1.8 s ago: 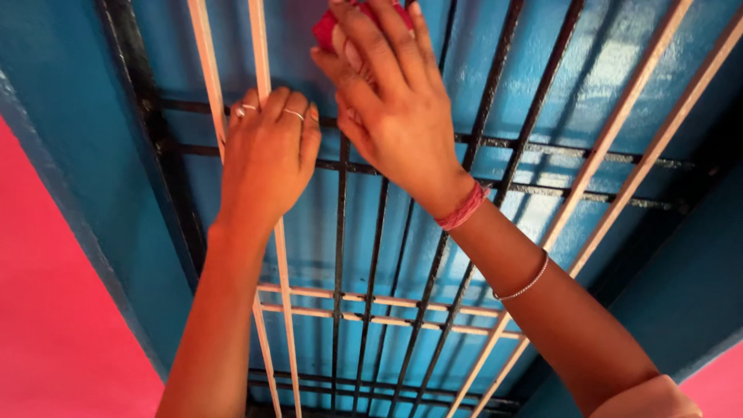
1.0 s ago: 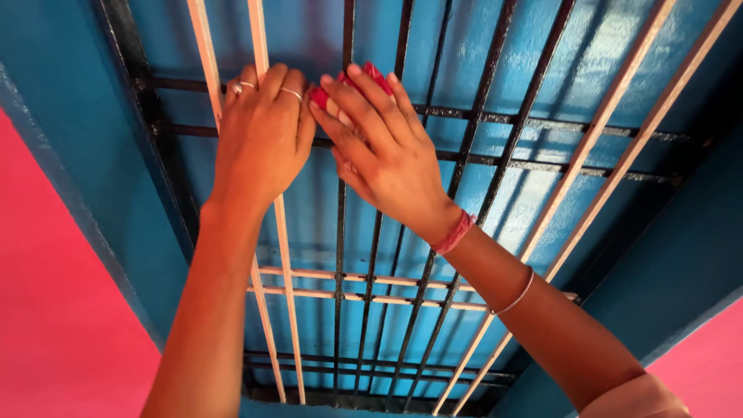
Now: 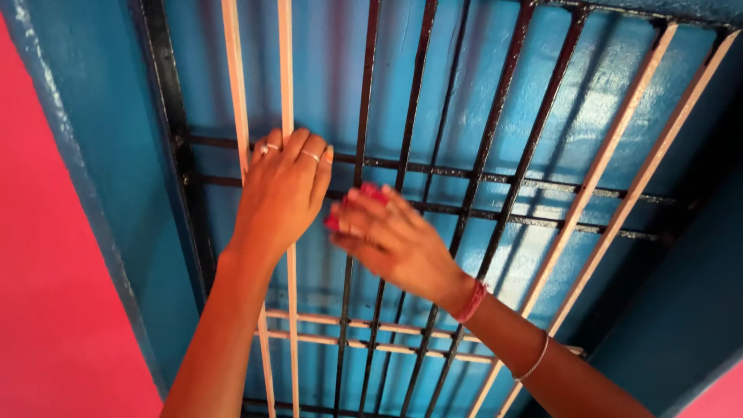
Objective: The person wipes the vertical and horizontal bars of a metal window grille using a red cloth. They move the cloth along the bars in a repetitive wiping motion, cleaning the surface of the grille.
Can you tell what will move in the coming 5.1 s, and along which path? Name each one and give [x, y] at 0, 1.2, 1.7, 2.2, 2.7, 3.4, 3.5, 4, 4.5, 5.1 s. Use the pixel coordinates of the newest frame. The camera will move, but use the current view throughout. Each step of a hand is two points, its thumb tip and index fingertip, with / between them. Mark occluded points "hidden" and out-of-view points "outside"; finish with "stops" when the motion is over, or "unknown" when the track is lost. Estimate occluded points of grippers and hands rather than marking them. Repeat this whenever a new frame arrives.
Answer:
red patterned cloth: [360, 211] [350, 298] [357, 290] [356, 240] [356, 282] [370, 214] [369, 221] [363, 241] [368, 316] [343, 146]
right hand: [360, 250]/[330, 239] [365, 324]/[340, 320] [380, 312]/[356, 314] [368, 278]/[340, 268] [372, 306]/[349, 308] [371, 237]/[353, 238] [372, 242]/[353, 243] [372, 263]/[346, 268] [387, 354]/[360, 344] [342, 174]/[319, 148]

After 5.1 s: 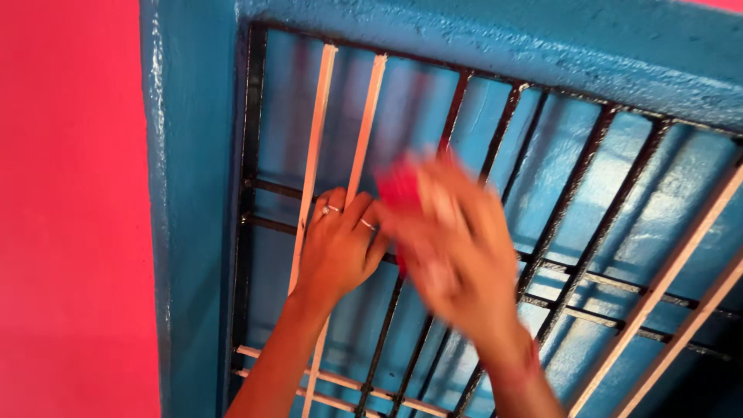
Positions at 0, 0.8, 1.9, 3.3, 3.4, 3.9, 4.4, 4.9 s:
red patterned cloth: [416, 215] [350, 121] [350, 148] [316, 78] [314, 80] [307, 83] [311, 117] [314, 118]
left hand: [391, 220]/[380, 212] [385, 232]/[388, 211] [385, 239]/[383, 214] [337, 37]/[331, 51] [339, 35]/[334, 57] [337, 45]/[329, 66] [335, 95]/[326, 131] [344, 96]/[320, 116]
right hand: [409, 239]/[396, 213] [340, 176]/[326, 144] [347, 188]/[338, 164] [515, 115]/[479, 150] [514, 114]/[480, 150] [513, 118]/[482, 154] [519, 112]/[487, 148] [518, 111]/[484, 148]

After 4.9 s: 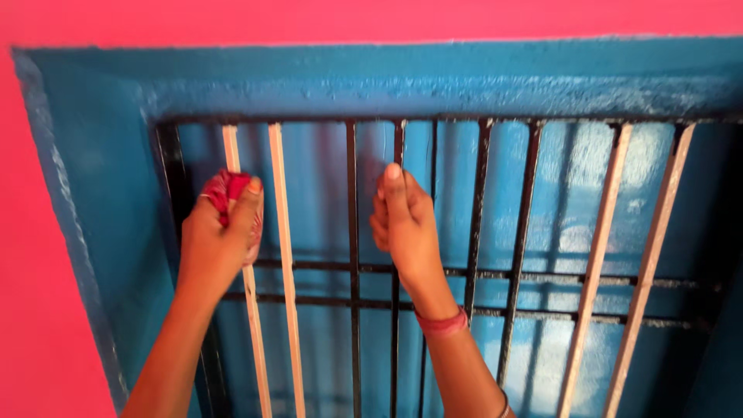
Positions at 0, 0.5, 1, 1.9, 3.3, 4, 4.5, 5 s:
red patterned cloth: [236, 207] [229, 165] [236, 213] [233, 174] [230, 178] [236, 215] [229, 171] [240, 222]
left hand: [256, 185]/[244, 203] [253, 143]/[227, 153] [258, 192]/[248, 204] [255, 158]/[229, 166] [250, 159]/[225, 164] [259, 197]/[237, 204] [247, 148]/[224, 161] [257, 203]/[233, 213]

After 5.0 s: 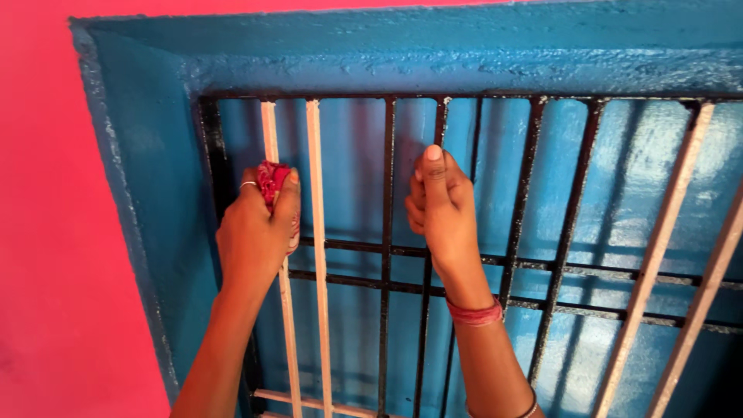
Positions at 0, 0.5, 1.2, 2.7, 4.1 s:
red patterned cloth: [275, 195] [305, 138] [319, 206] [297, 322] [277, 257]
left hand: [292, 176]/[269, 186] [320, 110]/[291, 119] [343, 187]/[309, 193] [313, 332]/[299, 298] [296, 264]/[284, 224]

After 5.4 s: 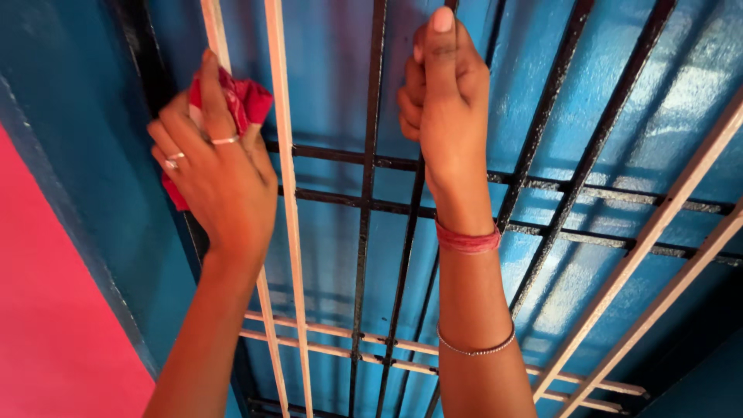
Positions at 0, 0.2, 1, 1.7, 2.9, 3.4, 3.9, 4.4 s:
red patterned cloth: [226, 120] [229, 128] [248, 210] [256, 247] [242, 219] [246, 262] [200, 264] [279, 164]
left hand: [249, 123]/[207, 67] [261, 133]/[212, 80] [270, 209]/[236, 169] [274, 247]/[244, 215] [262, 198]/[259, 210] [265, 245]/[263, 253] [221, 245]/[217, 236] [304, 171]/[260, 111]

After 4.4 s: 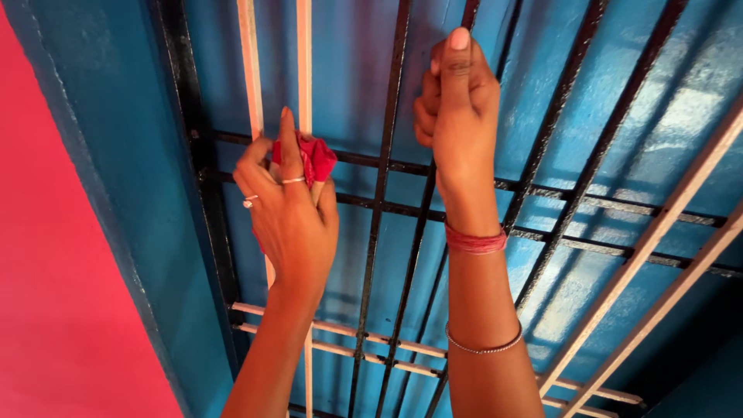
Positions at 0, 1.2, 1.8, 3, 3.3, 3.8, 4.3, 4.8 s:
red patterned cloth: [301, 165] [295, 165] [278, 226] [283, 148] [279, 157] [281, 175] [281, 286] [280, 239]
left hand: [323, 173]/[288, 115] [321, 149]/[281, 92] [272, 217]/[267, 182] [265, 110]/[256, 145] [278, 117]/[259, 164] [283, 131]/[255, 170] [284, 127]/[257, 153] [284, 128]/[257, 155]
right hand: [468, 39]/[438, 78] [468, 42]/[436, 78] [399, 143]/[435, 100] [246, 231]/[252, 167] [276, 213]/[246, 174] [284, 216]/[251, 193] [299, 315]/[264, 303] [289, 274]/[261, 262]

